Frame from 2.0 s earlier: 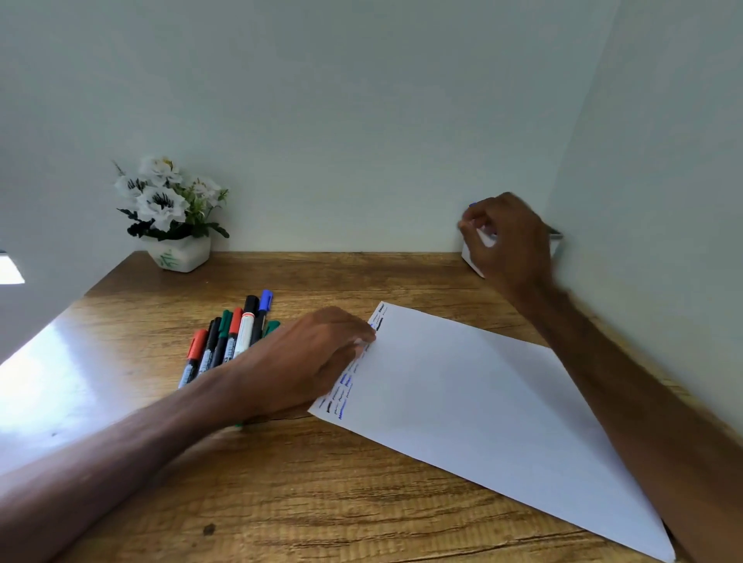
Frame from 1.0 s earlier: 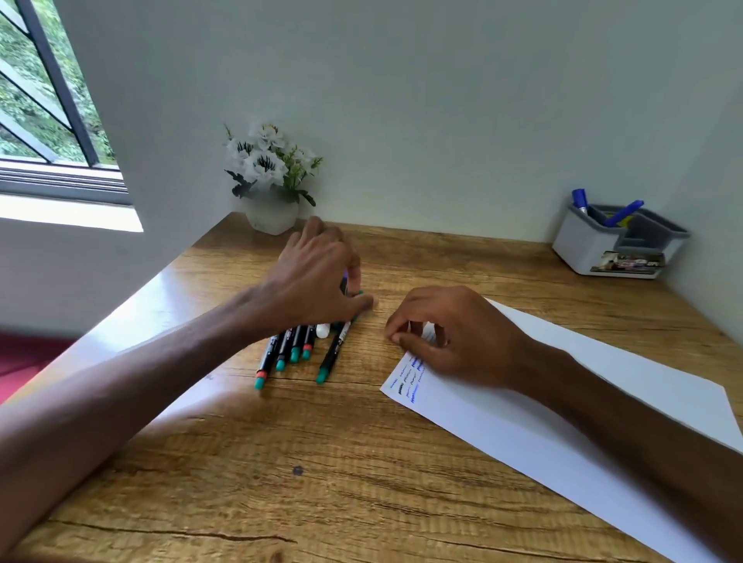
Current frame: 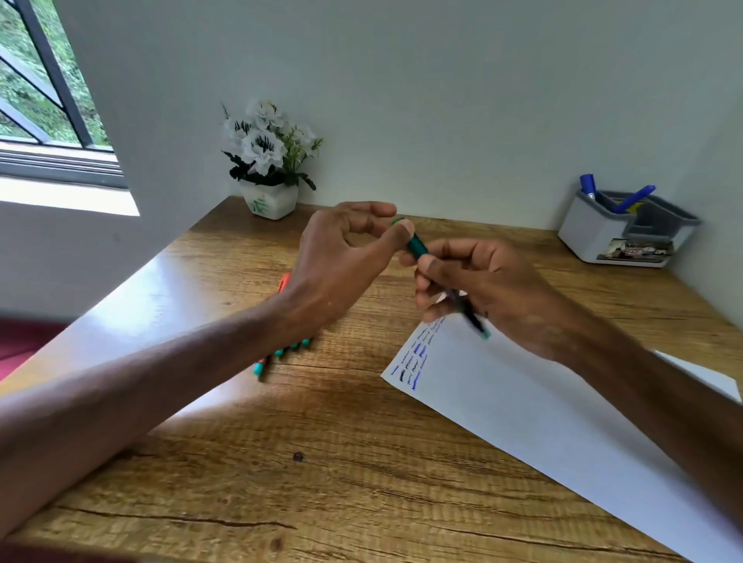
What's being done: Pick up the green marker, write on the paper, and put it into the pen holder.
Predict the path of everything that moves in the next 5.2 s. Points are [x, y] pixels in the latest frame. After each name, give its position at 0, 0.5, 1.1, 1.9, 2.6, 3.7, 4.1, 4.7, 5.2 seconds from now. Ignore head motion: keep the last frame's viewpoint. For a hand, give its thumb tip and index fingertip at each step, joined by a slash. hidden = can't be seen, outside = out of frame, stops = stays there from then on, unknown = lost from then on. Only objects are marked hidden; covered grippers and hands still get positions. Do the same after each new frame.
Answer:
green-capped black marker: [442, 279] [468, 281] [482, 278] [523, 325] [490, 343] [484, 347] [490, 345] [490, 343] [521, 319]
left hand: [404, 224]/[405, 237] [423, 268]/[434, 250] [386, 239]/[389, 238] [417, 269]/[409, 296] [423, 277]/[420, 303] [424, 280]/[421, 304] [425, 281]/[419, 306] [425, 282]/[421, 306] [429, 279]/[424, 295]
right hand: [425, 266]/[407, 267] [424, 274]/[432, 290] [477, 257]/[449, 244] [473, 322]/[462, 320] [456, 360]/[451, 364] [456, 356]/[452, 363] [458, 353]/[455, 360] [457, 342]/[457, 350] [478, 310]/[477, 310]

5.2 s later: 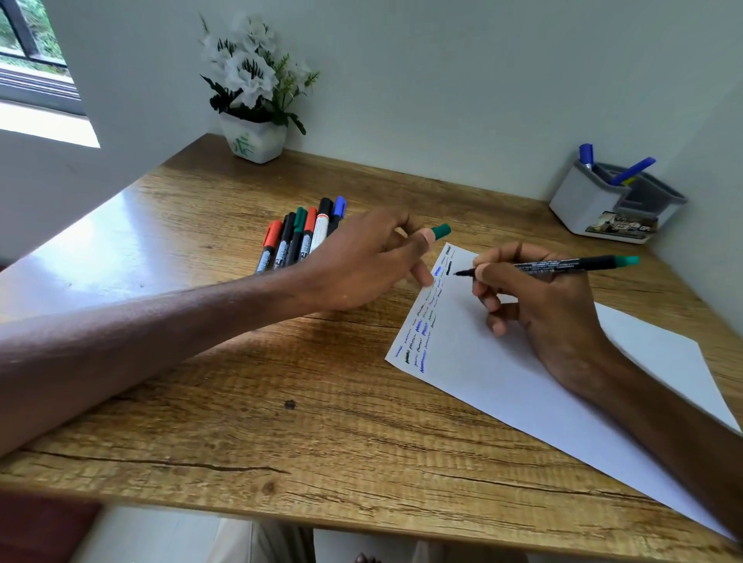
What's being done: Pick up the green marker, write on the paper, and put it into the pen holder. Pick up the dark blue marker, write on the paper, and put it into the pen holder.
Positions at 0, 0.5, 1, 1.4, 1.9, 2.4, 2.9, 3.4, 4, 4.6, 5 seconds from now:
green-capped black marker: [548, 267] [557, 245] [540, 252] [529, 253] [479, 228] [572, 214] [715, 117] [691, 128] [627, 173] [638, 168] [638, 168]
left hand: [430, 234]/[422, 251] [429, 255]/[433, 242] [430, 257]/[437, 244] [452, 258]/[449, 259] [428, 211]/[428, 206] [495, 236]/[496, 221] [483, 285]/[488, 273] [481, 287]/[483, 275] [482, 286]/[484, 274] [409, 223]/[417, 214] [343, 202]/[323, 202]
right hand: [476, 270]/[476, 269] [528, 231]/[490, 237] [506, 241]/[486, 242] [494, 251]/[492, 255] [507, 239]/[495, 223] [554, 213]/[561, 196] [686, 129]/outside [677, 132]/outside [636, 173]/[641, 154] [452, 231]/[435, 233] [424, 258]/[412, 250]

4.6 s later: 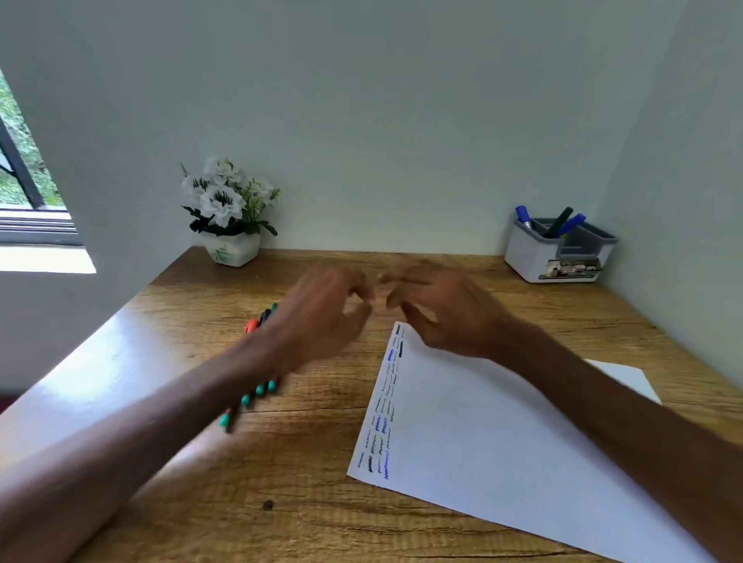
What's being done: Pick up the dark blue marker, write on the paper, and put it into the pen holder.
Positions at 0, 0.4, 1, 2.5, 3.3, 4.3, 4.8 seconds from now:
blue-capped black marker: [306, 320] [305, 321] [331, 333] [433, 285] [413, 306] [440, 303] [451, 295]
white sheet of paper: [520, 432] [520, 432] [520, 432] [517, 438] [489, 404] stops
left hand: [369, 303]/[376, 294] [312, 291]/[295, 293] [358, 305]/[330, 310] [404, 370]/[415, 335] [392, 321]/[380, 262] [372, 312]/[355, 316] [372, 361]/[381, 344]
right hand: [409, 304]/[395, 308] [388, 332]/[377, 326] [389, 332]/[376, 323] [418, 260]/[398, 262] [392, 302]/[396, 323] [407, 291]/[400, 301] [413, 304]/[406, 300]

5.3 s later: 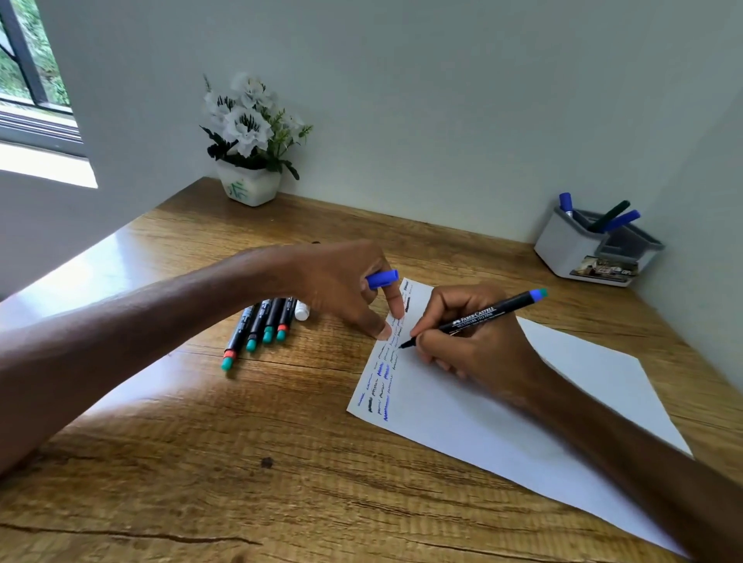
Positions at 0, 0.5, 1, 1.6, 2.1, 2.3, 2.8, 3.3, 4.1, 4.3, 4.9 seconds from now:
blue-capped black marker: [475, 318] [474, 321] [472, 318] [472, 314] [471, 311] [471, 309] [499, 293] [495, 289] [478, 288] [482, 276] [472, 267]
left hand: [390, 330]/[399, 313] [390, 328]/[401, 313] [390, 329]/[401, 313] [391, 330]/[400, 314] [391, 331]/[400, 315] [390, 330]/[401, 314] [401, 320]/[405, 311] [409, 312]/[399, 308] [429, 295]/[411, 295] [433, 279]/[426, 300] [440, 275]/[431, 300]
right hand: [419, 338]/[419, 342] [414, 341]/[419, 346] [413, 336]/[418, 343] [414, 331]/[422, 338] [416, 324]/[423, 335] [416, 323]/[424, 335] [439, 296]/[436, 297] [459, 279]/[432, 266] [439, 284]/[439, 275] [451, 278]/[446, 267] [451, 268]/[441, 262]

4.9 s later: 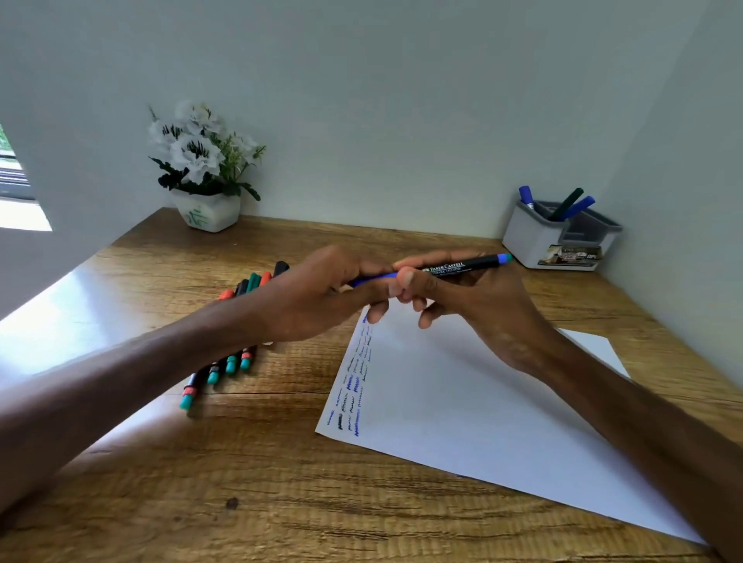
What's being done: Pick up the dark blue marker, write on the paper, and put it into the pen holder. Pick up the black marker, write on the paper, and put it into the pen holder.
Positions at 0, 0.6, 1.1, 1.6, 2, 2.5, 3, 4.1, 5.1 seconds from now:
blue-capped black marker: [432, 270] [440, 262] [620, 170] [585, 188] [536, 187] stops
white marker with black cap: [280, 272] [280, 272] [280, 272] [280, 272] [280, 272] [280, 272] [280, 272] [290, 307] [420, 266]
left hand: [401, 282]/[397, 307] [432, 248]/[433, 241] [419, 300]/[431, 300] [419, 298]/[432, 294] [418, 301]/[432, 295] [376, 276]/[386, 273] [303, 264]/[292, 251] [329, 266]/[309, 272] [389, 271]/[393, 257]
right hand: [410, 274]/[401, 269] [434, 266]/[431, 242] [624, 166]/[664, 123] [595, 178]/[606, 152] [579, 206]/[581, 187] [444, 255]/[431, 252] [379, 323]/[359, 309] [376, 321]/[358, 308] [394, 270]/[387, 290]

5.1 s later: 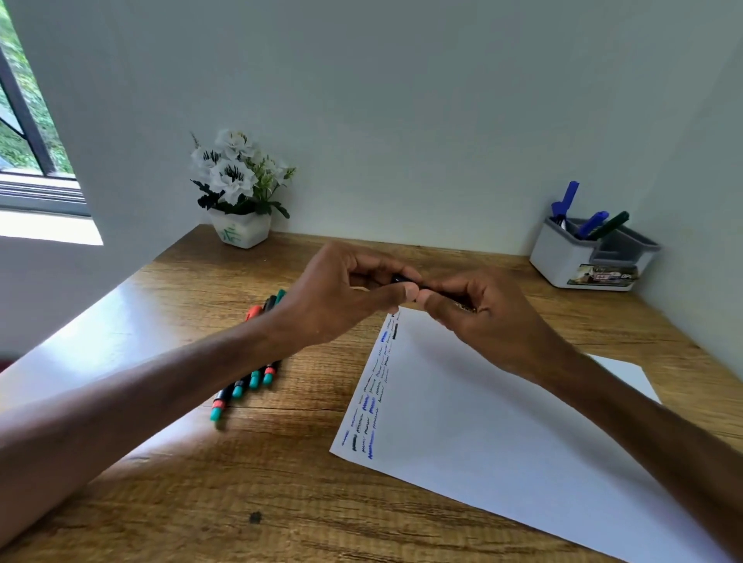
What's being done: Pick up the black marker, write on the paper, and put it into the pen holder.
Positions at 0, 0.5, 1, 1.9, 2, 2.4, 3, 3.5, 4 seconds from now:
white marker with black cap: [441, 295] [442, 300] [442, 303] [448, 265] [453, 310] [450, 323] [449, 334] stops
left hand: [412, 292]/[416, 278] [408, 292]/[414, 279] [406, 295]/[412, 282] [363, 244]/[352, 293] [390, 267]/[358, 307] [379, 350]/[353, 327] [378, 348]/[353, 326] stops
right hand: [417, 292]/[410, 310] [410, 289]/[410, 313] [410, 287]/[404, 306] [434, 306]/[417, 282] [420, 304]/[415, 313] [415, 332]/[413, 338] [407, 352]/[416, 353] [404, 353]/[416, 354] [405, 345]/[417, 351]

